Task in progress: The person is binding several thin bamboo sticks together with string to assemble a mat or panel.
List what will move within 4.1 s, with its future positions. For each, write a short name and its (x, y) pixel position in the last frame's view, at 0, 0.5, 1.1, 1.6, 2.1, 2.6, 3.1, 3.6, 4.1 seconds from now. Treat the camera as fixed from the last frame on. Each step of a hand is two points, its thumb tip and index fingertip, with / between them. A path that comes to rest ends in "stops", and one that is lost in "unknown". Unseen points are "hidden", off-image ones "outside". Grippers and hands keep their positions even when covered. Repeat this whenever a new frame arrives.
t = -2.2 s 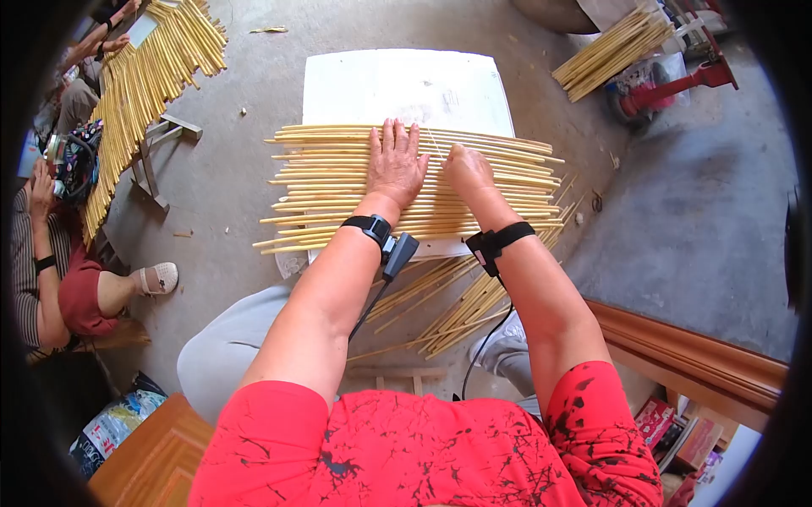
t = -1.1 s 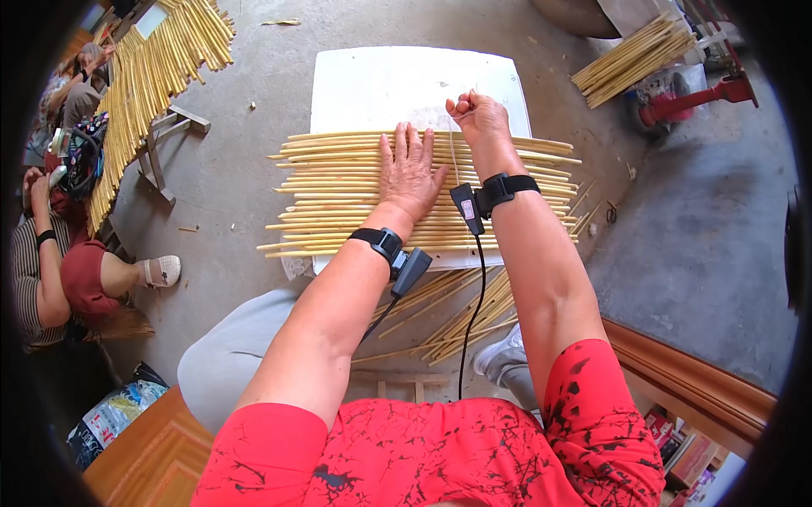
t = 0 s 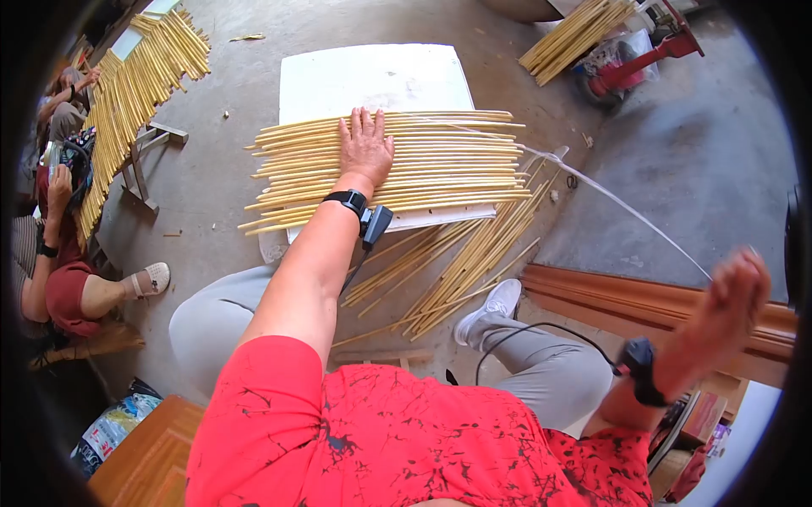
white string with needle: (577, 174) (677, 393) (666, 326) (644, 336) (629, 315) (620, 292) (590, 329) (572, 309) (565, 279)
right hand: (725, 243)/(726, 233) (711, 395)/(708, 379) (696, 433)/(696, 417) (691, 374)/(681, 357) (685, 350)/(673, 336) (681, 335)/(667, 321) (672, 311)/(664, 302) (664, 296)/(655, 290) (677, 266)/(674, 254)

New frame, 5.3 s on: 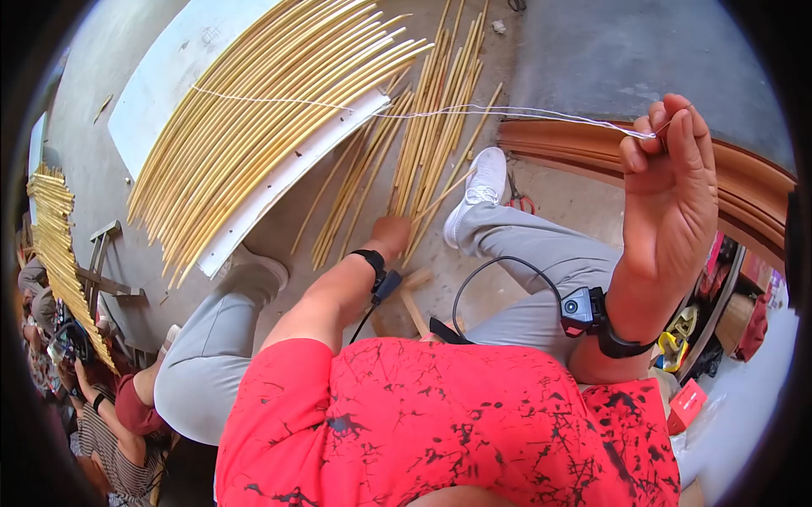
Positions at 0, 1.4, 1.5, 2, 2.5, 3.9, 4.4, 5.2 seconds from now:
white string with needle: (425, 114) (273, 100) stops
bundle of loose bamboo sticks: (419, 146) (425, 130) (430, 126) (445, 122) (454, 127) (404, 134) (392, 155) (406, 176)
left hand: (404, 227)/(401, 226) (354, 208)/(345, 171) (350, 203)/(344, 170) (346, 199)/(347, 178) (355, 196)/(354, 186) (396, 230)/(382, 197) (401, 226)/(386, 188) (403, 227)/(399, 196)
right hand: (689, 126)/(669, 93) (407, 114)/(460, 97) (412, 118)/(461, 99) (442, 118)/(461, 109) (446, 129)/(454, 123) (387, 258)/(394, 211) (371, 256)/(371, 190) (371, 275)/(365, 219)

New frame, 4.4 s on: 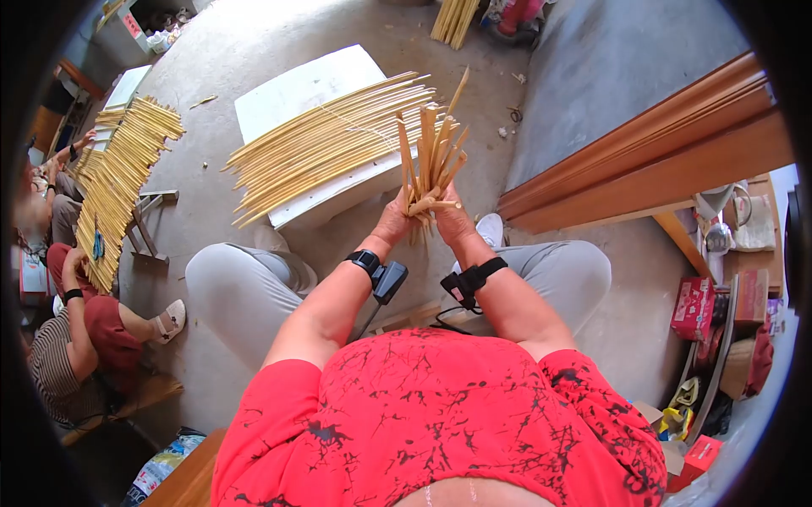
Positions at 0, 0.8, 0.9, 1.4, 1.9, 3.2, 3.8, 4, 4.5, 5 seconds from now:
bundle of loose bamboo sticks: (429, 177) (434, 192) (426, 188) (447, 183) (447, 181) (454, 182) (459, 185) (461, 182) (469, 184) (468, 144)
left hand: (430, 211)/(425, 186) (431, 210)/(432, 192) (429, 208)/(428, 189) (436, 214)/(433, 186) (441, 208)/(435, 176) (433, 214)/(429, 175) (437, 213)/(439, 189) (435, 212)/(439, 190) (440, 234)/(436, 196) (434, 231)/(444, 187)
right hand: (419, 189)/(423, 165) (411, 217)/(415, 185) (403, 212)/(418, 175) (417, 204)/(427, 175) (422, 188)/(429, 170) (426, 191)/(438, 172) (435, 191)/(444, 177) (434, 190)/(441, 178) (459, 169)/(465, 162) (468, 123)/(469, 105)

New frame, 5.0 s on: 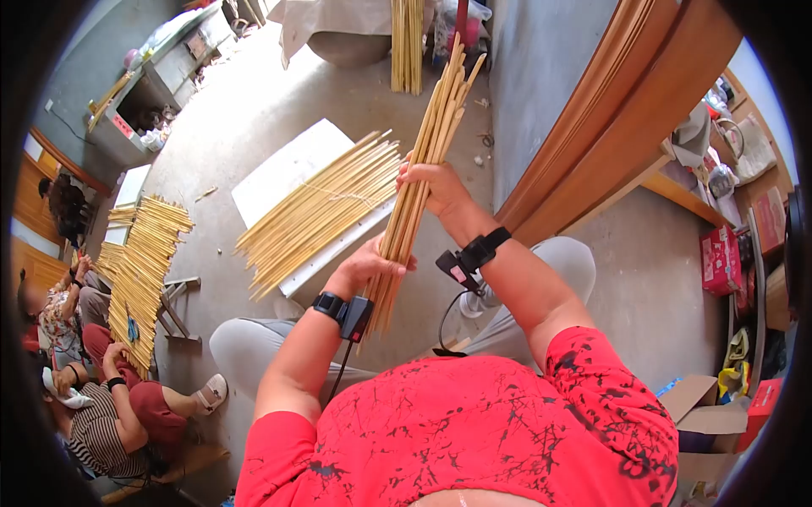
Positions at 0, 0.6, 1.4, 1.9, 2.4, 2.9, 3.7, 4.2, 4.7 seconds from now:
bundle of loose bamboo sticks: (416, 188) (395, 159) (402, 157) (380, 149) (365, 156) (348, 175) (333, 182) stops
left hand: (407, 271)/(412, 231) (397, 247)/(398, 227) (411, 244)/(410, 221) (355, 229)/(354, 207) (289, 229)/(289, 211) (280, 255)/(286, 228) (282, 263)/(286, 241) (278, 259)/(284, 240) (261, 237)/(262, 224)
right hand: (407, 171)/(406, 154) (393, 137)/(390, 129) (386, 157)/(387, 153) (454, 93)/(442, 87) (479, 84)/(476, 87) (468, 92)/(471, 97) (446, 105)/(444, 109) (458, 98)/(456, 105) (451, 109)/(445, 104)

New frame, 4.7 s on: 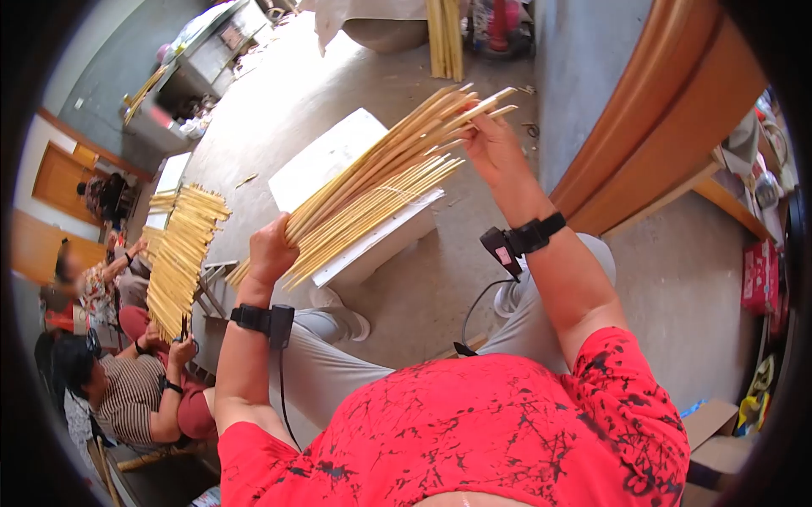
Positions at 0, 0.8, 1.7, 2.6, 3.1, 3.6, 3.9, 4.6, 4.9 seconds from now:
bundle of loose bamboo sticks: (355, 177) (276, 221) (168, 224) (192, 237) (195, 232) (192, 218) (195, 211) (193, 214) (200, 206)
thin bamboo stick: (393, 162) (396, 156) (383, 272) (354, 173) (326, 165) (333, 168) (332, 168) (328, 176) (328, 176)
thin bamboo stick: (388, 152) (405, 145) (404, 255) (375, 162) (340, 157) (343, 160) (340, 161) (328, 169) (335, 173)
left hand: (288, 233)/(289, 221) (231, 252)/(228, 245) (221, 221)/(209, 216) (217, 239)/(209, 235) (225, 235)/(217, 232) (237, 228)/(228, 223) (238, 226)/(230, 221) (241, 227)/(233, 222) (244, 227)/(236, 221)
right hand: (479, 104)/(473, 98) (533, 82)/(525, 82) (390, 243)/(399, 241) (407, 136)/(410, 141) (352, 135)/(354, 137) (355, 141)/(356, 141) (350, 143)/(351, 142) (335, 159)/(331, 161) (338, 163)/(337, 164)

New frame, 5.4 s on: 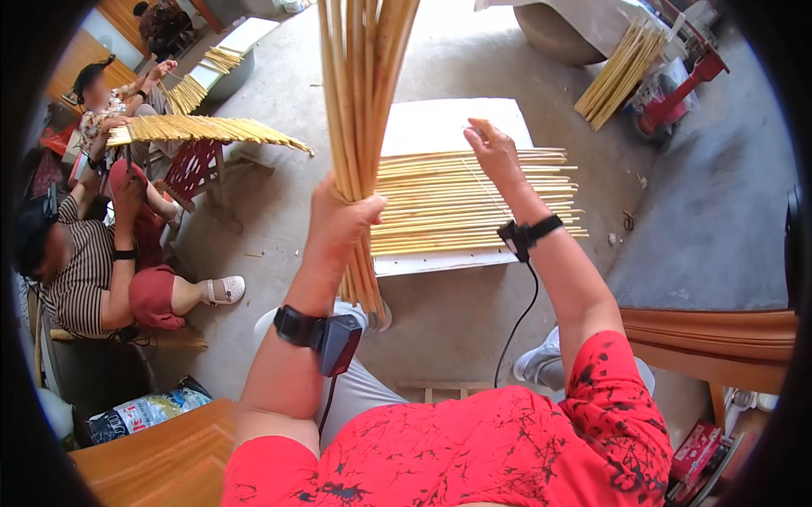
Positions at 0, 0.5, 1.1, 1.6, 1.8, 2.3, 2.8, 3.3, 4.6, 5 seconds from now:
bundle of loose bamboo sticks: (358, 146) (506, 133) (574, 189) (545, 172) (538, 173) (486, 157) (280, 128) (274, 147) (288, 148) (314, 145)
thin bamboo stick: hidden hidden hidden (613, 195) (634, 187) (651, 167) (611, 124) (464, 132) (452, 130) (462, 140)
left hand: (375, 190)/(368, 174) (469, 237)/(465, 216) (455, 227)/(463, 200) (441, 217)/(453, 184) (430, 212)/(439, 188) (407, 197)/(415, 172) (323, 165)/(308, 152) (331, 181)/(313, 165) (355, 188)/(337, 170) (366, 185)/(352, 169)
right hand: (469, 128)/(471, 115) (515, 78)/(511, 49) unknown

